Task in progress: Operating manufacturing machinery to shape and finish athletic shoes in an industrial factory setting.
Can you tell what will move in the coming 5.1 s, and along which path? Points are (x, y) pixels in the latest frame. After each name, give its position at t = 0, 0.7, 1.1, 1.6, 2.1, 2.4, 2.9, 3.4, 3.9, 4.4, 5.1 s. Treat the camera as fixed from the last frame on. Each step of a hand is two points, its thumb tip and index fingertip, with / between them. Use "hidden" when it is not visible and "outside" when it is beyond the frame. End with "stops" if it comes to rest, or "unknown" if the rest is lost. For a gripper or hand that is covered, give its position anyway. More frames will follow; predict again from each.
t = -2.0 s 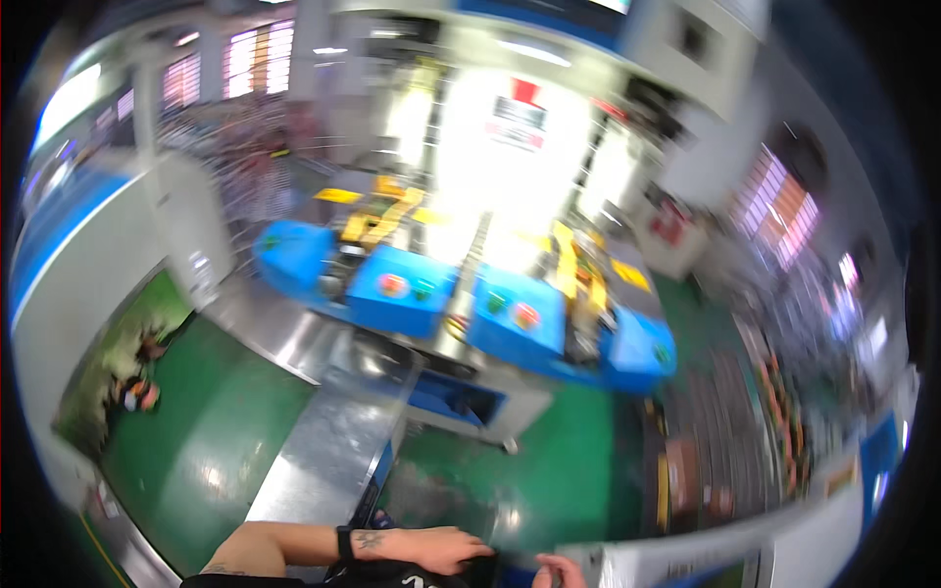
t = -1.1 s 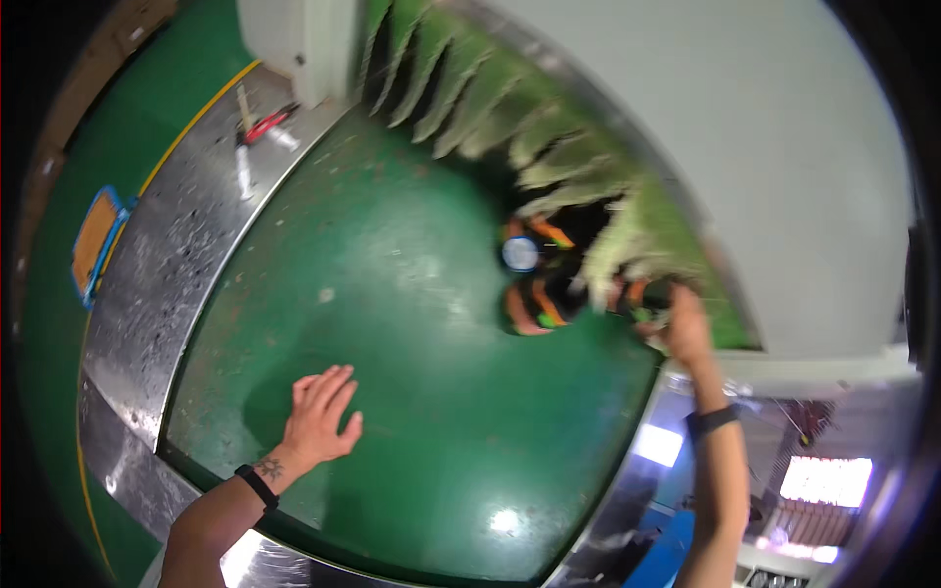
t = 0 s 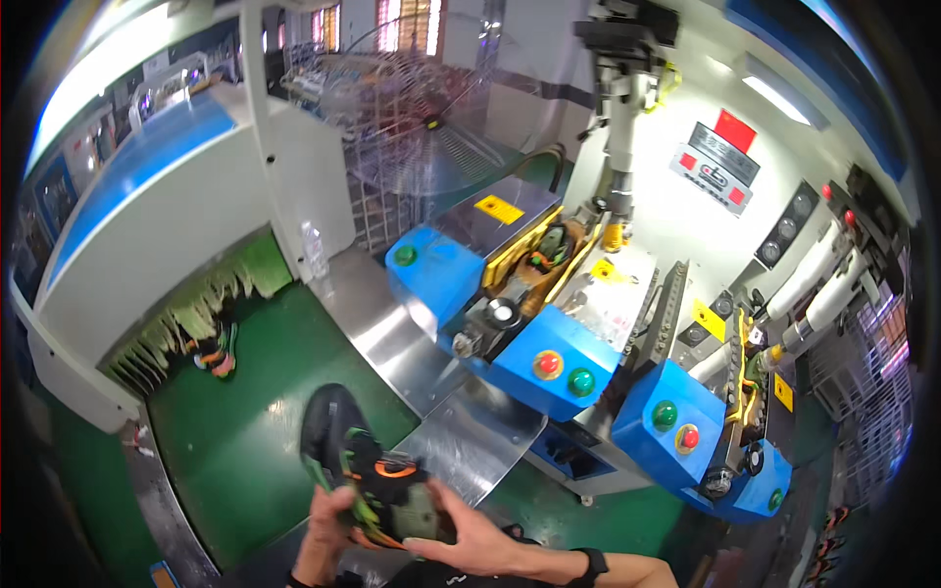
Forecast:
black, green and orange athletic shoe on a last: (368, 473) (574, 350) (582, 324) (566, 246) (549, 248) (546, 250) (554, 234) stops
black, green and orange athletic shoe on a last: (551, 247) (562, 235) (546, 221) (363, 302) (365, 358) (368, 353) (400, 342) (439, 394) (339, 570) (314, 566) (314, 566)
left hand: (349, 496)/(371, 466) (547, 262)/(531, 242) (545, 223)/(548, 213) (313, 353)/(324, 342) (337, 410)/(338, 406) (342, 401)/(340, 390) (364, 378)/(373, 360) (410, 430)/(392, 403) (350, 575)/(317, 566) (283, 564)/(263, 555) (243, 483)/(228, 475)
right hand: (414, 534)/(432, 478) (594, 414)/(605, 387) (605, 368)/(615, 352) (586, 233)/(596, 227) (563, 242)/(572, 231) (552, 247)/(570, 231) (536, 251)/(549, 252) (553, 426)/(573, 384) (518, 512)/(506, 494) (336, 507)/(325, 491) (179, 342)/(169, 330)

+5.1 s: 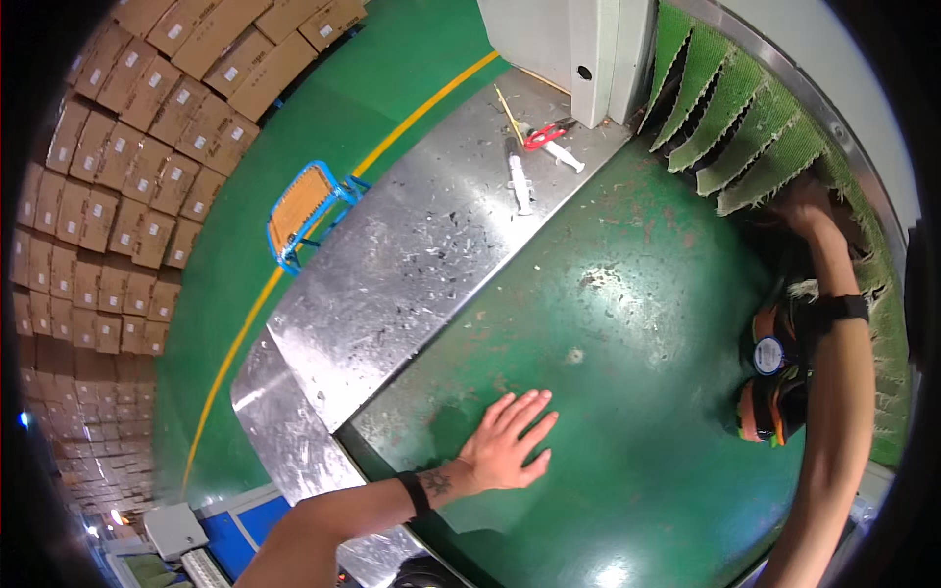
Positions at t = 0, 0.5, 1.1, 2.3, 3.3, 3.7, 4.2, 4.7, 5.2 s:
black, green and orange athletic shoe on a last: (423, 575) (423, 575) (423, 575) (423, 575) (423, 575) (423, 575) (423, 575) (423, 575) outside
right hand: (770, 204)/(779, 167) (599, 561)/(611, 540) unknown

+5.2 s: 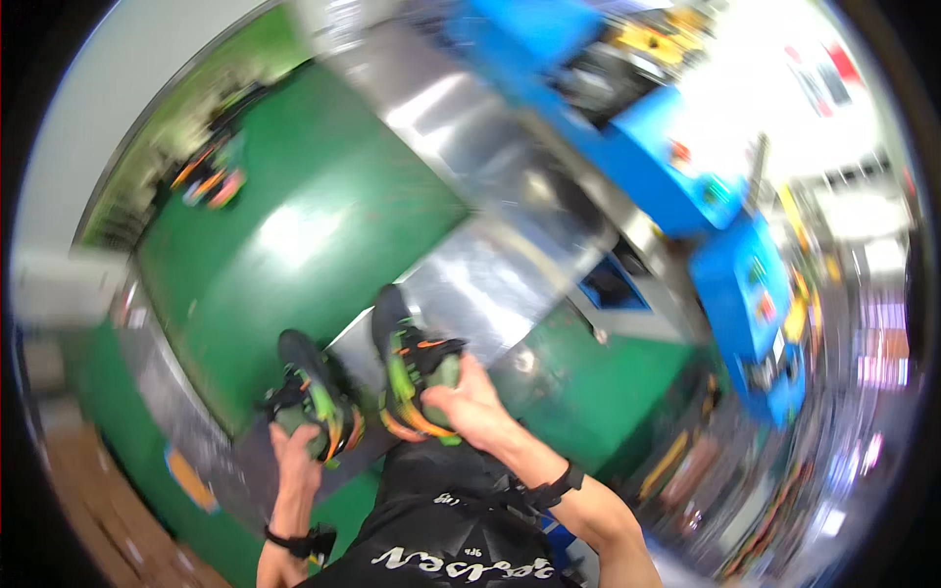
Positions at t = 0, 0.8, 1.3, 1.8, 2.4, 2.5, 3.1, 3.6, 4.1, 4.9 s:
black, green and orange athletic shoe on a last: (316, 400) outside outside hidden hidden hidden hidden hidden hidden hidden
black, green and orange athletic shoe on a last: (415, 367) outside outside hidden hidden hidden hidden hidden hidden hidden
black, green and orange athletic shoe with a round tag: (196, 172) (196, 172) (196, 172) (196, 172) (196, 172) (196, 172) (172, 173) (192, 214) (356, 259) (375, 253)
black, green and orange athletic shoe: (221, 179) (221, 179) (221, 179) (221, 179) (221, 179) (221, 179) (201, 148) (210, 159) (418, 189) (426, 205)
left hand: (312, 428)/(295, 402) outside outside (247, 282)/(247, 262) (194, 310)/(179, 302) (194, 313)/(178, 302) (192, 318)/(178, 311) (212, 292)/(202, 293) (327, 319)/(285, 320) (359, 257)/(343, 262)
right hand: (432, 392)/(440, 350) outside outside (248, 379)/(249, 348) (170, 184)/(159, 156) (183, 196)/(168, 164) (162, 204)/(165, 177) (196, 208)/(207, 192) (418, 275)/(398, 260) (456, 273)/(442, 265)

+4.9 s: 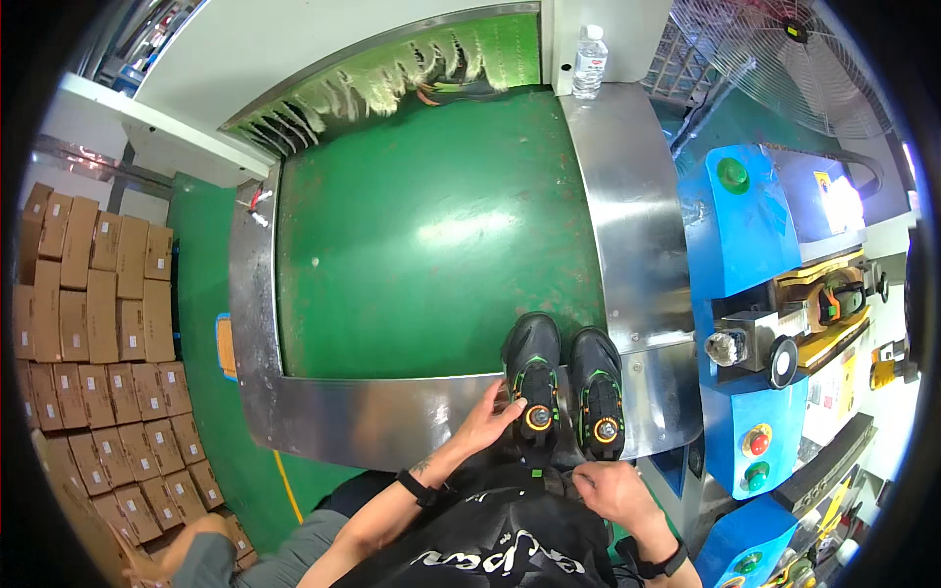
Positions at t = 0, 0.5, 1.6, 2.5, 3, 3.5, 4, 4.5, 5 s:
black, green and orange athletic shoe with a round tag: (532, 375) (518, 401) (366, 565) (394, 510) (398, 509) (412, 490) (482, 415) (487, 415) (481, 422)
black, green and orange athletic shoe: (597, 394) (597, 394) (597, 394) (597, 394) (597, 394) (597, 394) (597, 394) (587, 393) (501, 430)
left hand: (523, 402)/(505, 377) (448, 378)/(453, 366) (277, 519)/(341, 492) (380, 557)/(396, 456) (378, 539)/(411, 468) (394, 505)/(422, 459) (453, 491)/(457, 460) (471, 482)/(482, 457) (476, 467)/(487, 448)
right hand: (580, 484)/(576, 467) (524, 436)/(556, 387) outside/(459, 565) (425, 531)/(453, 479) (425, 504)/(459, 465) (435, 482)/(464, 448) (492, 450)/(512, 414) (567, 454)/(585, 446) (529, 514)/(540, 512)

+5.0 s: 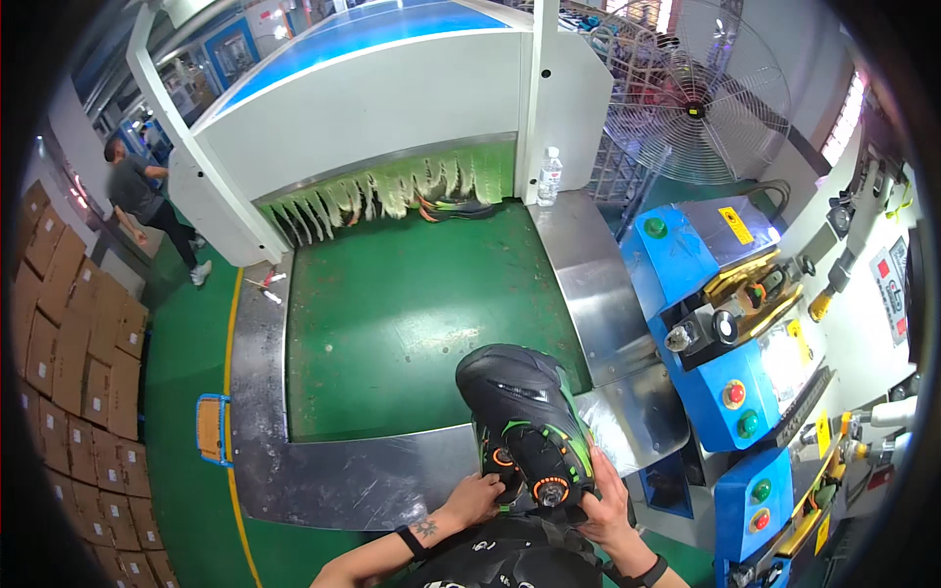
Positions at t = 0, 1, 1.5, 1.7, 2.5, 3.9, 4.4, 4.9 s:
black, green and orange athletic shoe with a round tag: (497, 459) (582, 509) outside outside hidden hidden hidden hidden
black, green and orange athletic shoe: (529, 426) (672, 558) outside outside hidden hidden hidden hidden
left hand: (496, 507)/(503, 487) (539, 560)/(546, 522) outside outside unknown
right hand: (569, 501)/(579, 492) outside/(661, 587) outside outside unknown

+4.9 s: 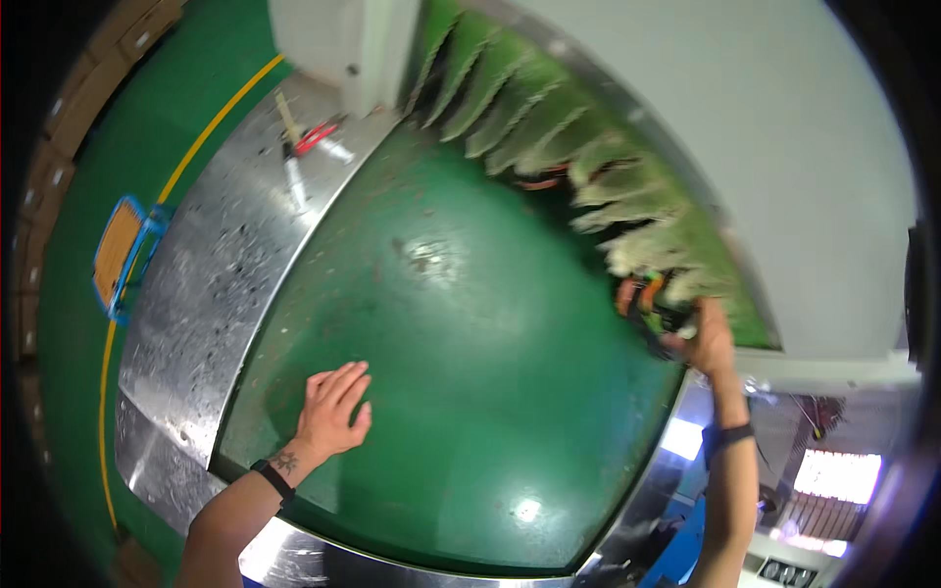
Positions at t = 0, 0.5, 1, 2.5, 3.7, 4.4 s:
black, green and orange athletic shoe on a last: outside outside outside outside outside (364, 581)
black, green and orange athletic shoe on a last: (657, 309) (554, 506) outside (725, 548) outside outside
left hand: (362, 409)/(363, 381) (390, 412)/(376, 375) outside (721, 564)/(737, 530) outside outside/(353, 577)
right hand: (662, 336)/(691, 299) (573, 535)/(601, 517) outside outside outside outside

